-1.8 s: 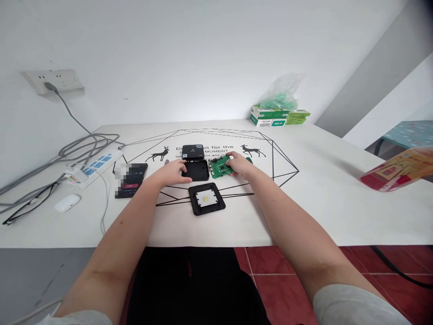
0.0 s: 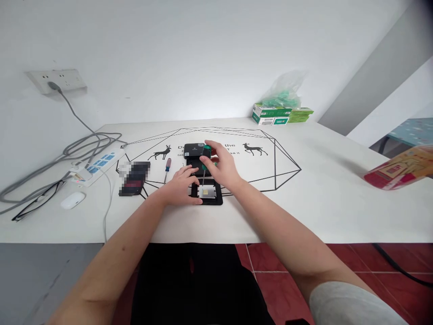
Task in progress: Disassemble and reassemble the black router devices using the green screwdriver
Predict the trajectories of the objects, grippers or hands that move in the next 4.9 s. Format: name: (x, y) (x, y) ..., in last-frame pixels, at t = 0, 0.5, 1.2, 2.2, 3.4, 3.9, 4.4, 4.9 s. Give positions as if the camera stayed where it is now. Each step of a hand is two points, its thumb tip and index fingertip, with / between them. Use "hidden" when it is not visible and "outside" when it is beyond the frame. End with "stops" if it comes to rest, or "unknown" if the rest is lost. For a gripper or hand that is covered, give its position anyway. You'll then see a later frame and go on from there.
green-handled screwdriver: (206, 155) (200, 159) (199, 162) (203, 160) (202, 162) (200, 162) (207, 161) (203, 163)
left hand: (202, 203)/(198, 189) (203, 203)/(197, 191) (203, 201)/(203, 175) (201, 199)/(201, 174) (203, 194)/(201, 175) (201, 192)/(199, 173) stops
right hand: (201, 156)/(202, 142) (195, 160)/(194, 147) (198, 158)/(193, 152) (200, 158)/(201, 149) (204, 155)/(196, 149) (203, 157)/(198, 151) (201, 161)/(205, 151) (212, 157)/(199, 151)

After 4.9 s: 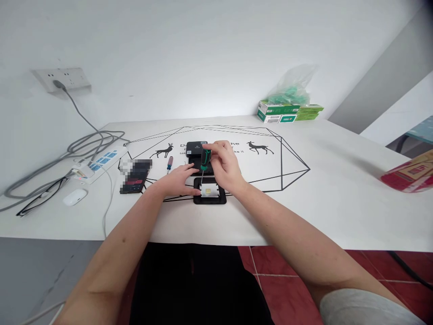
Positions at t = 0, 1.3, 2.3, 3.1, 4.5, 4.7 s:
left hand: (201, 194)/(199, 172) (201, 184)/(199, 186) (180, 163)/(182, 155) (199, 199)/(204, 186) stops
right hand: (214, 155)/(201, 148) (210, 155)/(210, 142) (209, 158)/(208, 146) (205, 165)/(200, 154) (200, 167)/(198, 156) (199, 167)/(198, 156)

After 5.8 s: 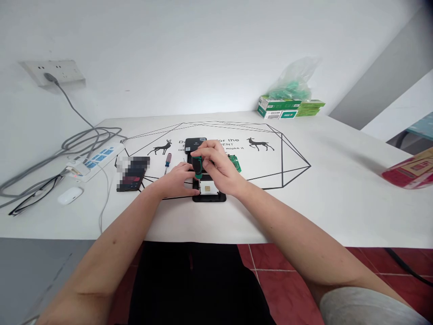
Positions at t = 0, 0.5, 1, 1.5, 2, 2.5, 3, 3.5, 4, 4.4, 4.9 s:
left hand: (198, 194)/(199, 185) (199, 193)/(202, 172) (199, 195)/(201, 169) (198, 193)/(202, 171) (198, 192)/(201, 173) unknown
right hand: (207, 160)/(191, 157) (195, 171)/(202, 156) (207, 160)/(192, 154) (210, 158)/(198, 156) (197, 167)/(199, 152) (211, 159)/(192, 154) (204, 161)/(198, 155) (201, 165)/(197, 153) (214, 159)/(199, 157) (198, 166)/(203, 155) (209, 159)/(197, 153)

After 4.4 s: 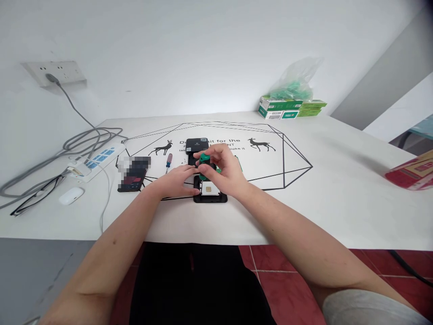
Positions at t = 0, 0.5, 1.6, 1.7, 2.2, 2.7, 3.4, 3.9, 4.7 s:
green-handled screwdriver: (204, 163) (205, 166) (207, 155) (208, 154) (209, 155) (215, 156) (215, 156) (218, 156) (213, 159)
left hand: (198, 191)/(203, 172) (199, 192)/(201, 173) (200, 188)/(199, 185) (200, 183)/(196, 185) (181, 164)/(184, 164) (200, 185)/(199, 178) (201, 199)/(198, 187) (201, 198)/(197, 186) (201, 191)/(200, 180)
right hand: (199, 167)/(205, 156) (210, 159)/(198, 154) (206, 156)/(208, 144) (206, 156)/(209, 144) (206, 155)/(209, 145) (212, 153)/(212, 145) (211, 154)/(211, 147) (211, 152)/(214, 146) (214, 146)/(207, 146)

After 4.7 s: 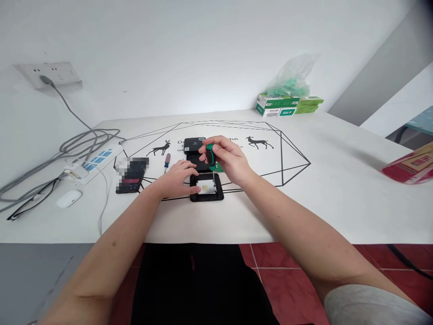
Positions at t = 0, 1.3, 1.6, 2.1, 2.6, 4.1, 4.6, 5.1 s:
right hand: (211, 145)/(204, 145) (221, 146)/(210, 147) (222, 144)/(214, 146) (211, 148)/(214, 144) (224, 145)/(210, 148) (204, 151)/(213, 144) (223, 148)/(210, 144) (208, 151)/(209, 142)

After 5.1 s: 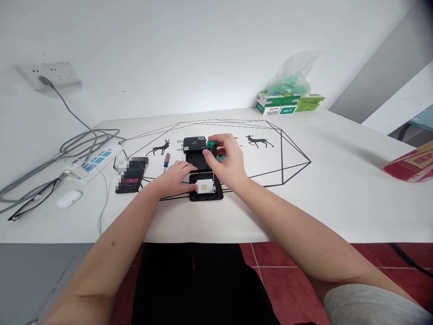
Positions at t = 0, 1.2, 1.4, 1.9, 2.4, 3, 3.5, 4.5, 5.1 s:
green-handled screwdriver: (212, 153) (215, 145) (214, 145) (241, 141) (243, 148) (247, 159) stops
green circuit board: (221, 160) (221, 160) (221, 160) (221, 160) (221, 160) (221, 160) (221, 160) (221, 155) (197, 163)
silver metal plate: (206, 186) (206, 186) (206, 186) (206, 186) (206, 186) (202, 183) (227, 183) (231, 184) hidden
left hand: (198, 186)/(199, 172) (186, 165)/(186, 168) (179, 160)/(181, 159) (168, 160)/(173, 160) (195, 187)/(195, 170) (193, 188)/(196, 171) (193, 187)/(196, 173) (190, 171)/(191, 164) (191, 170)/(190, 158)
right hand: (207, 151)/(207, 141) (213, 143)/(220, 133) (213, 143)/(219, 134) (235, 138)/(236, 133) (219, 160)/(220, 158) (210, 190)/(206, 183) (235, 191)/(229, 182) (230, 158)/(228, 160) (207, 168)/(202, 172)

